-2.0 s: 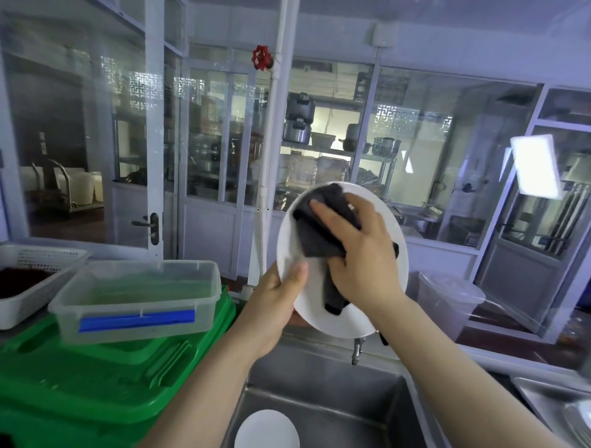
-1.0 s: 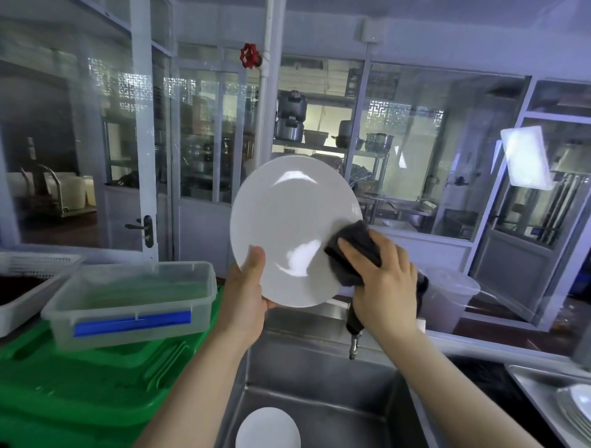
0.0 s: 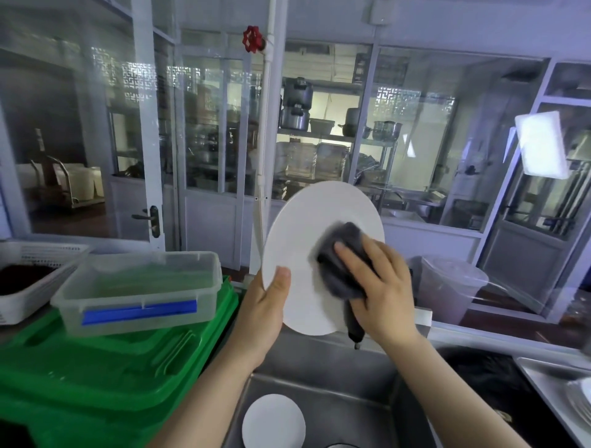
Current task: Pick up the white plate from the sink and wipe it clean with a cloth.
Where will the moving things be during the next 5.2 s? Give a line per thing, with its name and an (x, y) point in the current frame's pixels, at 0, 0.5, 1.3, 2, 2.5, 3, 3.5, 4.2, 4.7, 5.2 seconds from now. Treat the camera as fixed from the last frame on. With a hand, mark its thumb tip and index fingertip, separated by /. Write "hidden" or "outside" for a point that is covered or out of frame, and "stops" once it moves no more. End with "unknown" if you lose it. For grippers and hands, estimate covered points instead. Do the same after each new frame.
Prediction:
white plate: (322, 258) (334, 263) (324, 265) (281, 234) (294, 239) (332, 263) (325, 275) (300, 273) (295, 267) (300, 267)
dark gray cloth: (345, 265) (366, 283) (390, 313) (342, 280) (355, 285) (369, 237) (332, 230) (343, 251) (343, 249) (377, 315)
left hand: (287, 266)/(300, 260) (298, 290)/(308, 265) (272, 257)/(286, 264) (300, 263)/(292, 240) (309, 278)/(307, 248) (333, 305)/(338, 291) (331, 307)/(338, 287) (300, 304)/(302, 271) (297, 301)/(302, 272) (296, 306)/(293, 275)
right hand: (360, 274)/(343, 241) (399, 228)/(361, 231) (380, 281)/(380, 267) (328, 280)/(338, 236) (347, 268)/(350, 234) (359, 212)/(364, 179) (324, 235)/(319, 195) (336, 254)/(331, 224) (339, 245)/(331, 217) (358, 255)/(340, 264)

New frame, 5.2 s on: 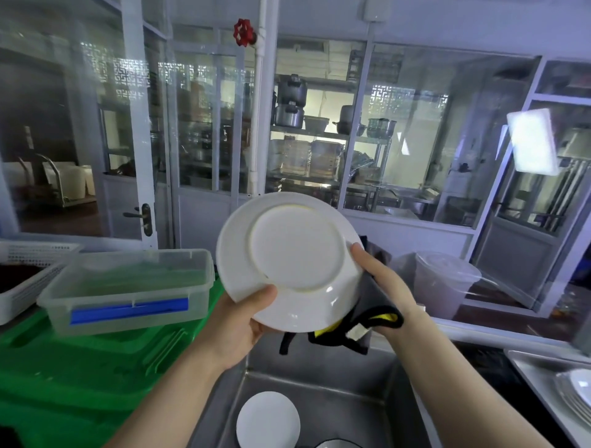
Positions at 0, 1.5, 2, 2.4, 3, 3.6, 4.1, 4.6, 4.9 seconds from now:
white plate: (290, 261) (287, 260) (315, 289) (343, 291) (372, 304) (394, 331) (408, 353) (413, 337) (400, 339)
dark gray cloth: (368, 309) (320, 307) (380, 320) (376, 321) (405, 367) (459, 411) (461, 338) (434, 362) (447, 385)
left hand: (284, 301)/(283, 270) (286, 273)/(299, 263) (300, 301)/(302, 283) (347, 320)/(343, 325) (329, 332)/(388, 319) (340, 330)/(354, 320) (380, 380)/(378, 341) (391, 364)/(396, 333) (374, 371)/(382, 339)
right hand: (348, 250)/(331, 259) (301, 318)/(305, 272) (377, 296)/(374, 270) (375, 289)/(367, 268) (417, 303)/(402, 288) (449, 342)/(443, 336) (446, 331)/(450, 311) (410, 385)/(396, 339) (449, 404)/(415, 368)

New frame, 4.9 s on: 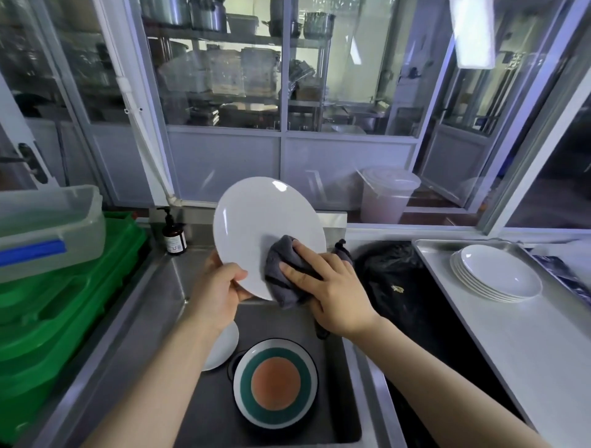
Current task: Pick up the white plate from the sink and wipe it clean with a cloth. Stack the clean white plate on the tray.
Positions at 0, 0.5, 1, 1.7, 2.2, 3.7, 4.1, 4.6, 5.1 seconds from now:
white plate: (270, 239) (279, 279) (257, 328) (266, 354) (405, 312) (507, 267) stops
dark gray cloth: (294, 272) (350, 306) outside outside stops
left hand: (242, 274)/(248, 242) (249, 306)/(256, 285) (219, 343)/(234, 324) (223, 363)/(241, 348) (354, 308)/(368, 295) (413, 263)/(419, 259) (411, 268)/(417, 263) (401, 275)/(411, 268) (307, 294)/(319, 286)
right hand: (313, 291)/(284, 264) (353, 325)/(349, 290) outside/(355, 431) (307, 398)/(308, 376) (442, 353)/(440, 333) (529, 291)/(528, 292) (522, 292)/(524, 299) (503, 294)/(486, 298) (412, 309)/(401, 312)

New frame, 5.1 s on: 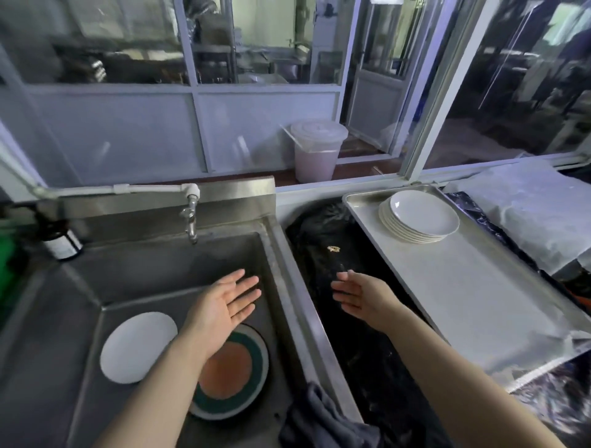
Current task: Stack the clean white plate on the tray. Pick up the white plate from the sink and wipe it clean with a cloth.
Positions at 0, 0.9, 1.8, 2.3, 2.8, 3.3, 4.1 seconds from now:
white plate: (139, 346) (139, 346) (145, 343) (147, 342) (119, 340) (50, 362) (50, 396)
left hand: (232, 284)/(245, 272) outside outside outside outside outside outside
right hand: (346, 273)/(336, 278) (163, 388)/(160, 392) (146, 364)/(155, 367) (147, 361)/(157, 357) (145, 340)/(151, 347) (83, 384)/(69, 359) (93, 416)/(44, 398)

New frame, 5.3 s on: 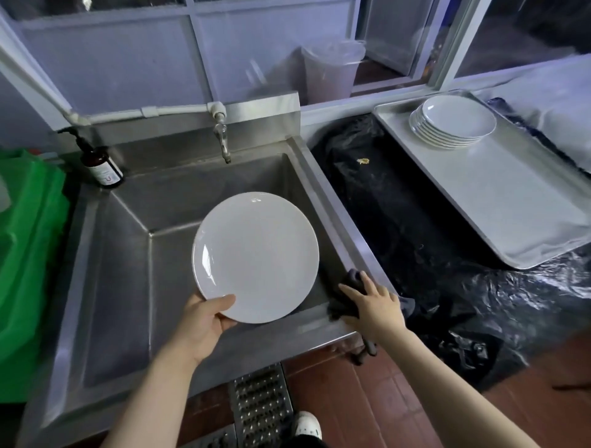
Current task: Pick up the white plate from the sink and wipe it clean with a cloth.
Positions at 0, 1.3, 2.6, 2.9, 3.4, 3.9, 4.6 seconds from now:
white plate: (256, 257) (105, 191) (97, 213) (63, 227) (42, 233) (54, 202) (70, 153)
dark gray cloth: (358, 298) (152, 249) (26, 217) (15, 240) (120, 248) (137, 205) (164, 188)
left hand: (235, 298)/(232, 275) (103, 240)/(111, 219) (92, 252)/(86, 220) (3, 268)/(65, 228) (29, 273)/(33, 244) (52, 259)/(40, 223) (33, 209)/outside
right hand: (342, 315)/(339, 283) (177, 262)/(132, 250) (67, 230)/(8, 205) (47, 253)/(3, 251) (160, 248)/(96, 258) (131, 189)/(134, 146) (114, 120)/(98, 106)

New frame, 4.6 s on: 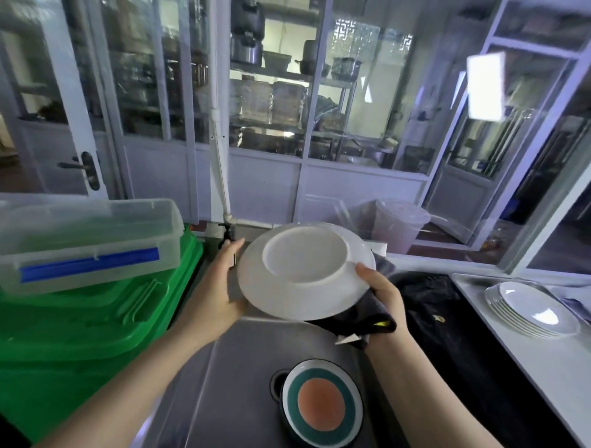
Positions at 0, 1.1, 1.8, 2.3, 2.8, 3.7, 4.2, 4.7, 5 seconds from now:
white plate: (307, 271) (253, 216) (290, 260) (275, 255) (285, 259) (281, 255) (272, 267) (284, 175) (303, 207)
dark gray cloth: (365, 312) (275, 258) (295, 227) (342, 249) (318, 246) (351, 291) (352, 256) (306, 216) (346, 252)
left hand: (259, 291)/(243, 239) (247, 241)/(256, 225) (281, 273)/(286, 281) (251, 271)/(262, 258) (272, 275)/(279, 278) (236, 272)/(254, 259) (238, 236)/(251, 230) (268, 182)/(273, 178) (281, 212)/(278, 202)
right hand: (351, 266)/(340, 255) (281, 284)/(273, 240) (301, 236)/(280, 205) (337, 231)/(326, 209) (321, 248)/(312, 218) (331, 246)/(321, 243) (338, 234)/(340, 232) (301, 235)/(305, 195) (356, 275)/(346, 233)

